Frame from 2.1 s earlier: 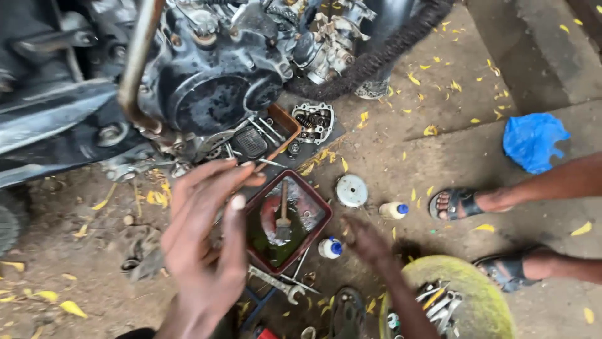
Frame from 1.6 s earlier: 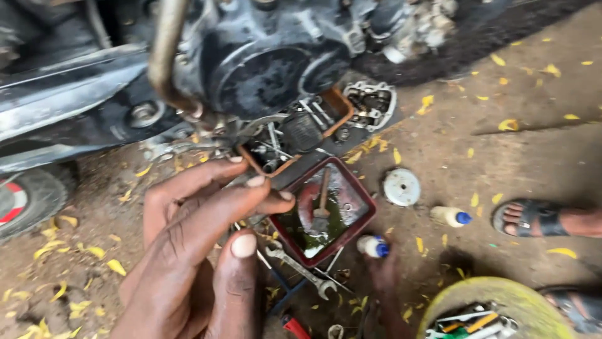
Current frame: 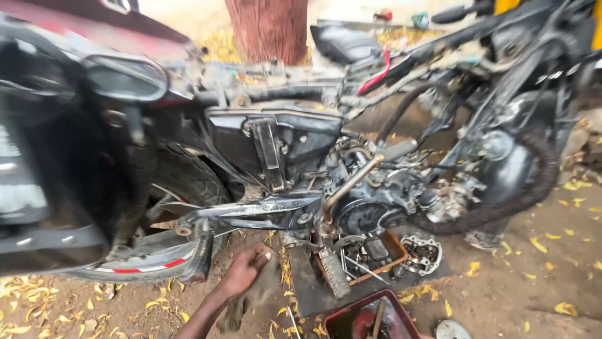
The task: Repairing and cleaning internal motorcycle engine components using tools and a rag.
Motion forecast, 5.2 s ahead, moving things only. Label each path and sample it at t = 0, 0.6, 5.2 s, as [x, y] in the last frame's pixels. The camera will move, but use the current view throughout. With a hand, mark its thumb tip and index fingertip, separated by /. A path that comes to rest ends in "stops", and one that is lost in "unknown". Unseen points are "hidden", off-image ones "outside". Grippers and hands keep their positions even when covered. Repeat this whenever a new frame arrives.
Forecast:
grey-brown ribbed rag: [254, 290] [335, 326] [487, 313]
left hand: [267, 254]/[270, 253] [326, 294]/[332, 278] [381, 317]/[377, 299]
right hand: outside/[380, 321] [366, 319]/[362, 314] [486, 309]/[476, 294]

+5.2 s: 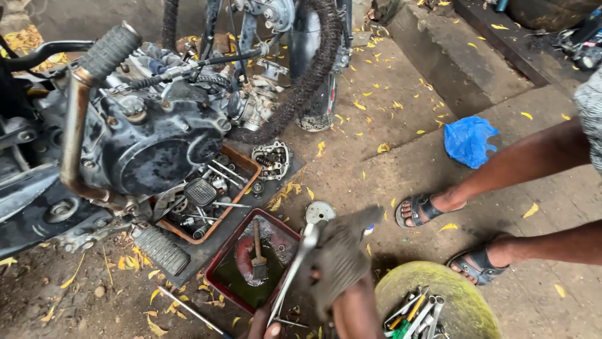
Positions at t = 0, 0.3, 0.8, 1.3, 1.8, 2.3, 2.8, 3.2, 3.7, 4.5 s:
large silver open-ended wrench: [288, 281] [304, 276] [293, 258] [304, 267] [305, 255] [304, 252] [303, 248] [297, 241] [304, 248] [291, 256]
grey-brown ribbed rag: [340, 254] [325, 254] [334, 216] [318, 231] [338, 212] [334, 214] [308, 227] [325, 223] [305, 232] [305, 253]
left hand: [278, 291]/[271, 275] [285, 309]/[273, 290] [289, 287]/[284, 264] [294, 294]/[286, 261] [290, 280]/[283, 258] [294, 271]/[297, 269] [295, 268]/[286, 264] [293, 257]/[299, 259] [303, 273]/[286, 254] [267, 255]/[256, 241]
right hand: [340, 250]/[330, 239] [339, 250]/[339, 231] [337, 205]/[327, 194] [328, 212]/[325, 205] [343, 205]/[330, 199] [345, 199]/[333, 193] [331, 212]/[322, 203] [320, 227]/[309, 223] [326, 229]/[316, 219] [299, 258]/[292, 245]

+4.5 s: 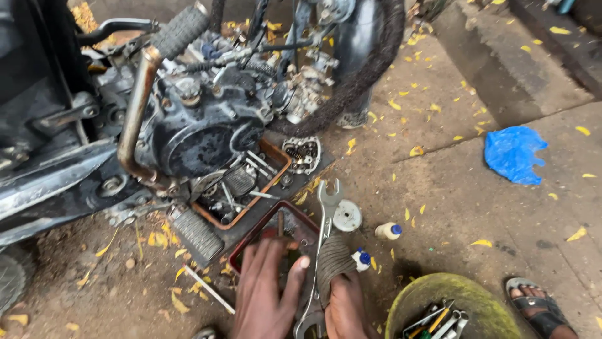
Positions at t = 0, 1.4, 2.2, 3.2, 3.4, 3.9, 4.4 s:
large silver open-ended wrench: [319, 262] [311, 264] [298, 279] [296, 278] [296, 281] [295, 279] [294, 273]
grey-brown ribbed rag: [334, 261] [324, 266] [310, 278] [310, 279] [311, 280] [311, 281] [308, 276]
left hand: [301, 261]/[290, 245] [293, 246]/[296, 233] [298, 251]/[318, 247] [296, 252]/[313, 253] [296, 252]/[313, 252] [295, 254]/[312, 253] [290, 245]/[313, 245]
right hand: [327, 265]/[320, 250] [320, 266]/[311, 251] [302, 281]/[292, 264] stops

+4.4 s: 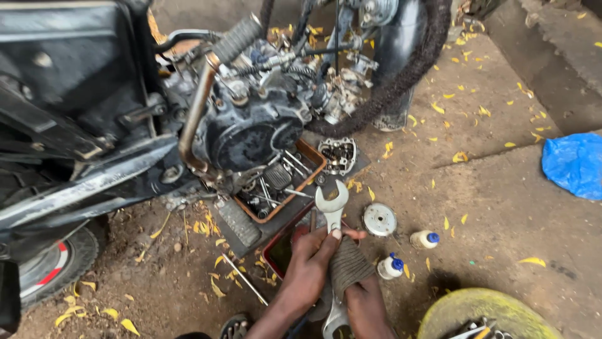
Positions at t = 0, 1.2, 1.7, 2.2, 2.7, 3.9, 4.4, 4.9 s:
large silver open-ended wrench: [335, 261] [290, 225] [273, 221] [252, 226] [242, 222] [274, 231] [242, 228] [249, 234]
grey-brown ribbed rag: [347, 267] [344, 275] [324, 285] [317, 286] [355, 264] [366, 275] [381, 257] [361, 279]
left hand: [334, 232]/[357, 234] [276, 194]/[306, 197] [252, 192]/[279, 181] [212, 212]/[257, 185] [203, 211]/[248, 186] [262, 186]/[292, 186] [205, 180]/[234, 174] [217, 184]/[251, 183]
right hand: [340, 274]/[333, 253] [341, 270]/[330, 254] [319, 283]/[313, 273] [316, 251]/[315, 244] [364, 263]/[355, 248] [377, 259]/[365, 251] [418, 270]/[415, 236] [339, 325]/[339, 298]

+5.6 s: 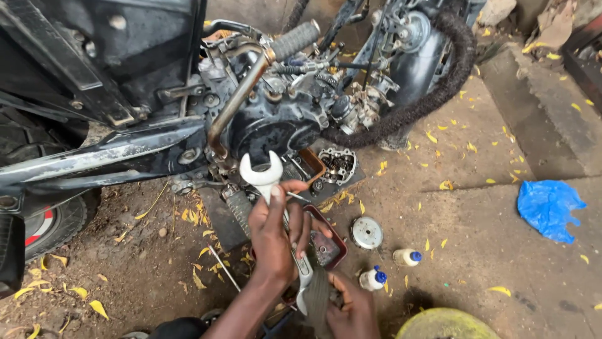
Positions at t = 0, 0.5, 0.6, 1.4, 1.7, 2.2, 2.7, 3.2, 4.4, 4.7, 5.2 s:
large silver open-ended wrench: [292, 240] [323, 250] [350, 243] [414, 254] [417, 255] [406, 271] [384, 258] [379, 236] [404, 217] [343, 225] [234, 190]
grey-brown ribbed rag: [318, 299] [330, 292] [350, 283] [393, 255] [435, 253] [418, 249] [449, 244] [393, 236] [371, 237] [356, 250] [332, 318]
left hand: [270, 190]/[305, 190] [316, 200]/[344, 190] [347, 223]/[350, 203] [370, 280]/[364, 281] [384, 277]/[376, 276] [396, 294]/[389, 310] [363, 281]/[362, 283] [332, 250]/[335, 235] [368, 230]/[340, 210] [363, 226]/[362, 208] [237, 179]/[257, 198]
right hand: [326, 288]/[322, 282] [338, 277]/[331, 262] [348, 268]/[346, 245] [453, 241]/[446, 228] [449, 237]/[445, 228] [452, 237]/[447, 230] [494, 237]/[489, 232] [429, 223]/[434, 208] [379, 233]/[371, 227] [361, 243]/[352, 234] [365, 292]/[357, 286]

